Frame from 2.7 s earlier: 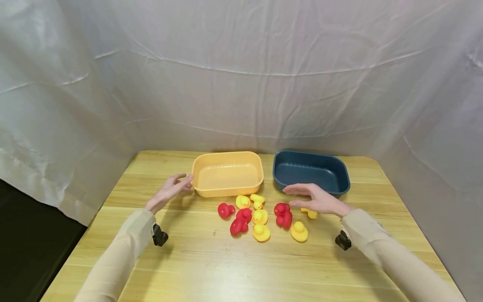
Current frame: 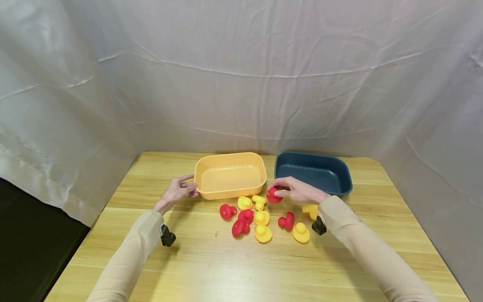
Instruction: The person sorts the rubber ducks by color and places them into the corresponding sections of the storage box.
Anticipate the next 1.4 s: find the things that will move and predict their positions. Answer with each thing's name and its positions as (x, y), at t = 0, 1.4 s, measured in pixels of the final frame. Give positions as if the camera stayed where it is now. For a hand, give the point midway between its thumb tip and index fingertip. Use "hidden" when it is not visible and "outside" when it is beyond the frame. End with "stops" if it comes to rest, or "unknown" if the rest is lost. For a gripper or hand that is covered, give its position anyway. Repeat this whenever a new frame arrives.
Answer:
red rubber duck: (274, 195) (255, 176)
right hand: (272, 193) (254, 173)

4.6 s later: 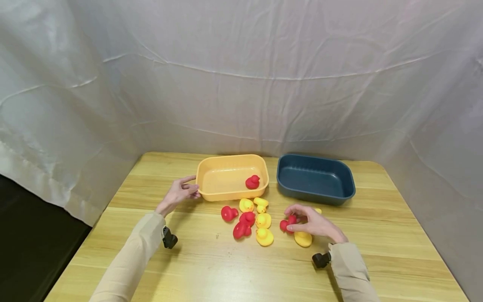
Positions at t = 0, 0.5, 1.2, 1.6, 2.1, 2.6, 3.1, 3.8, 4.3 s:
red rubber duck: (288, 224) (289, 224) (288, 219) (290, 213) (286, 202) (278, 190) (267, 180) (251, 177) (242, 179)
right hand: (288, 222) (288, 222) (288, 218) (290, 211) (288, 200) (279, 189) (270, 179) (253, 175) (244, 177)

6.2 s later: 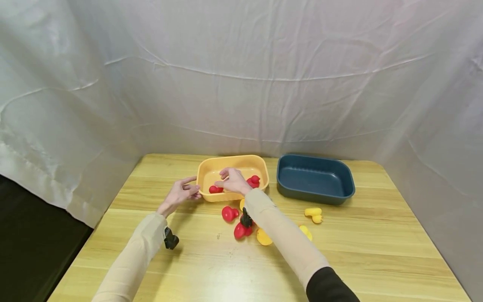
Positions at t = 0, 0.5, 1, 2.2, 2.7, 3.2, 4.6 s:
right hand: (219, 180) (225, 178) (233, 181) (250, 208) (251, 214) stops

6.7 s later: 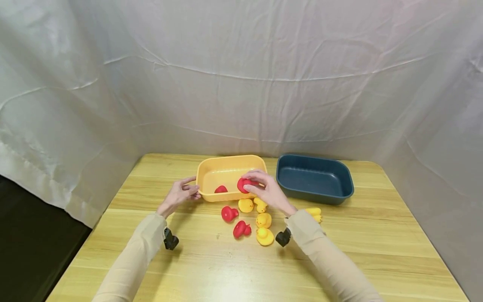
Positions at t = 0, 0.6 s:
red rubber duck: (245, 185) (243, 173)
right hand: (244, 184) (243, 171)

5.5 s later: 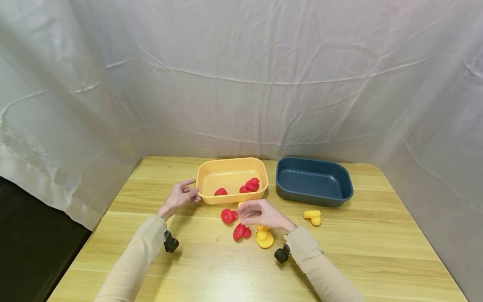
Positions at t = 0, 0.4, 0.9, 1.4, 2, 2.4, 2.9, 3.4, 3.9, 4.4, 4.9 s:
red rubber duck: (241, 232) (241, 232) (241, 232) (241, 232) (241, 232) (241, 232) (239, 228) (235, 224) (235, 217) (233, 209) (232, 200)
right hand: (241, 217) (240, 222) (240, 227) (240, 229) (238, 230) (239, 230) (237, 227) (234, 221) (234, 215) (234, 205) (234, 195)

